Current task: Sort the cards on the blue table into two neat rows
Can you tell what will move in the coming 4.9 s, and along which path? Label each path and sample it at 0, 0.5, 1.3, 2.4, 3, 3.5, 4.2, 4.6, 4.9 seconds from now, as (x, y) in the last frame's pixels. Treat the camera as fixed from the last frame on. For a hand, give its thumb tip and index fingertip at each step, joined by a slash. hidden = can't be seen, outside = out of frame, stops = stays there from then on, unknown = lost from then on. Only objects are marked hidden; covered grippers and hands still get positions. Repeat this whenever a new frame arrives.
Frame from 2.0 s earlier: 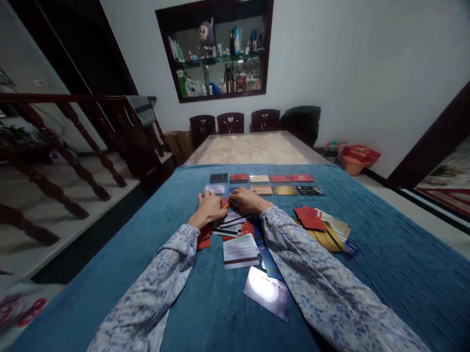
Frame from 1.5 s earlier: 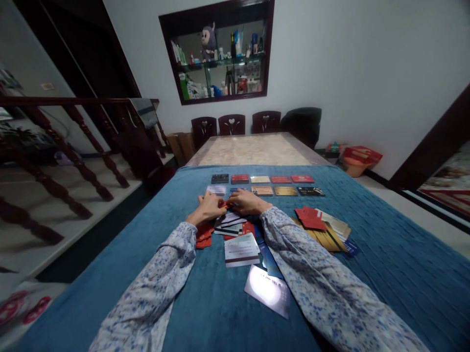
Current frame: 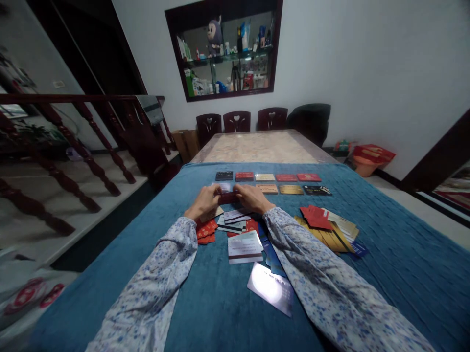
red card with white lettering: (228, 198) (228, 196) (227, 195) (232, 196) (238, 186) (243, 176) stops
left hand: (220, 196)/(223, 196) (216, 202)/(221, 194) (219, 203)/(222, 196) (223, 203)/(225, 198) (230, 193)/(232, 189) (236, 183)/(237, 179) stops
right hand: (238, 195)/(234, 191) (238, 198)/(234, 192) (237, 200)/(233, 188) (239, 202)/(240, 195) (247, 191)/(247, 188) (251, 182)/(251, 177) stops

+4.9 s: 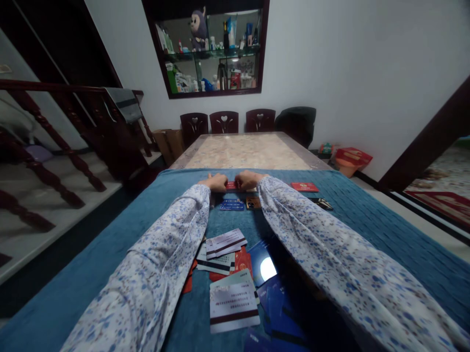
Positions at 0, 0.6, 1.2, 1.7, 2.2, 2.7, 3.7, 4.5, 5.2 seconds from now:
lavender card with magnetic stripe: (225, 241) (225, 241) (225, 241) (225, 241) (225, 241) (225, 241) (225, 241) (226, 235) (225, 224)
left hand: (223, 192)/(225, 190) (224, 191)/(226, 190) (221, 190)/(227, 183) (217, 197)/(224, 191) (210, 214)/(221, 206) (214, 234)/(219, 230) (220, 249)/(224, 244) (212, 233)/(219, 238) (210, 222)/(221, 216)
right hand: (241, 191)/(237, 187) (241, 190)/(237, 187) (241, 187)/(234, 178) (241, 189)/(235, 187) (242, 201)/(239, 204) (246, 228)/(233, 224) (244, 243)/(232, 241) (241, 228)/(233, 231) (241, 219)/(231, 212)

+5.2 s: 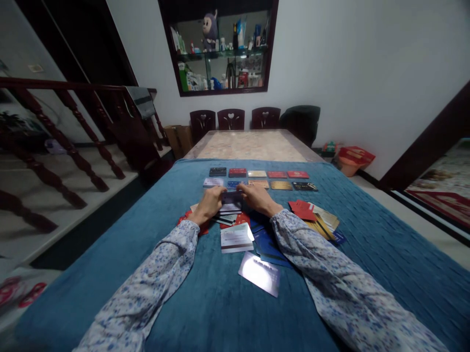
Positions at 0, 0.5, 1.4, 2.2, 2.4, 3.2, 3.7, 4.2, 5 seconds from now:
lavender card with magnetic stripe: (231, 198) (232, 197) (230, 194) (218, 185) (214, 182) stops
left hand: (219, 197)/(228, 193) (219, 201)/(226, 193) (220, 202)/(224, 189) (207, 194)/(213, 187) (204, 190)/(209, 186) stops
right hand: (243, 195)/(236, 190) (244, 200)/(237, 190) (242, 199)/(236, 187) (228, 193)/(226, 186) (224, 189)/(223, 184) (221, 186)/(220, 183) (220, 187)/(219, 184) (221, 187)/(218, 183) (239, 190)/(234, 189)

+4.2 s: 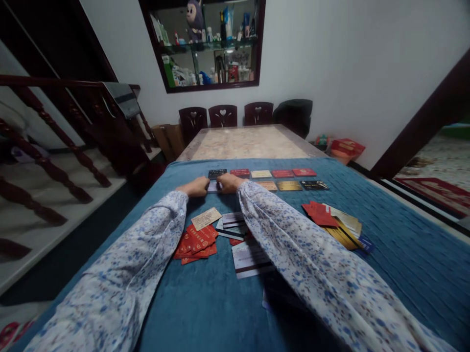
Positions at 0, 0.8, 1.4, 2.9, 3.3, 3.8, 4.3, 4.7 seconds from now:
lavender card with magnetic stripe: (234, 219) (234, 219) (235, 218) (236, 207) (236, 207) (234, 205) stops
left hand: (202, 192)/(208, 190) (200, 194)/(206, 190) (220, 207)/(224, 202) (223, 208)/(232, 207) (222, 208)/(230, 207) (222, 212)/(231, 205) (222, 213)/(232, 203) (225, 211)/(233, 200)
right hand: (223, 192)/(219, 187) (244, 194)/(238, 193) (248, 217)/(242, 211) (247, 204)/(240, 203) (249, 203)/(241, 200) (251, 211)/(239, 201) (249, 210)/(236, 200) (248, 208)/(235, 197)

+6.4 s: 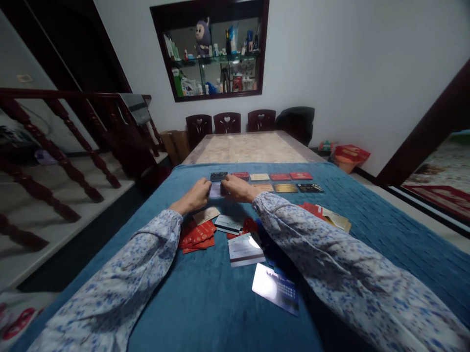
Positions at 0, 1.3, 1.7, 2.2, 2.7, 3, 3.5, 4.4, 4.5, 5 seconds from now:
gold and beige card: (206, 215) (206, 215) (206, 215) (206, 215) (206, 215) (206, 215) (213, 212) (216, 209) stops
left hand: (208, 198)/(212, 193) (206, 193)/(212, 190) (207, 193)/(212, 192) (205, 195)/(211, 182) (201, 202)/(205, 195) (200, 208)/(204, 204) (210, 218)/(206, 218) (210, 207)/(212, 213) (210, 206)/(213, 211) (204, 206)/(209, 207)
right hand: (226, 195)/(223, 190) (222, 192)/(220, 188) (221, 193)/(218, 186) (222, 193)/(218, 187) (227, 193)/(220, 186) (226, 202)/(218, 198) (223, 211)/(216, 207) (221, 206)/(215, 206) (223, 205)/(219, 206) (228, 203)/(224, 201)

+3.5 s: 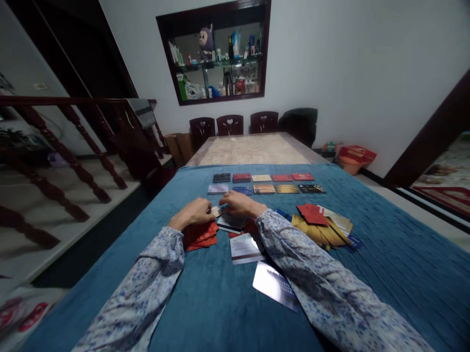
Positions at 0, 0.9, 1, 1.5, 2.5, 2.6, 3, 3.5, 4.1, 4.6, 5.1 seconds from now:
gold and beige card: (215, 210) (218, 207) (218, 206) (218, 205) (218, 197) (219, 197) (221, 200) (221, 201) (223, 200) (222, 200) (219, 199)
left hand: (213, 217)/(209, 217) (213, 207)/(214, 213) (213, 206)/(215, 211) (207, 206)/(212, 207) (213, 201)/(216, 201) (213, 202)/(216, 202) (213, 201)/(215, 199) (211, 206)/(220, 199) (213, 209)/(222, 197) (214, 209)/(221, 197) (212, 206)/(218, 195)
right hand: (225, 211)/(219, 207) (224, 206)/(218, 206) (225, 204)/(222, 206) (231, 203)/(226, 201) (226, 204)/(223, 200) (226, 202)/(224, 202) (232, 201)/(224, 197) (233, 201)/(226, 195) (234, 204)/(228, 196) (234, 204)/(227, 197) (229, 200)/(226, 196)

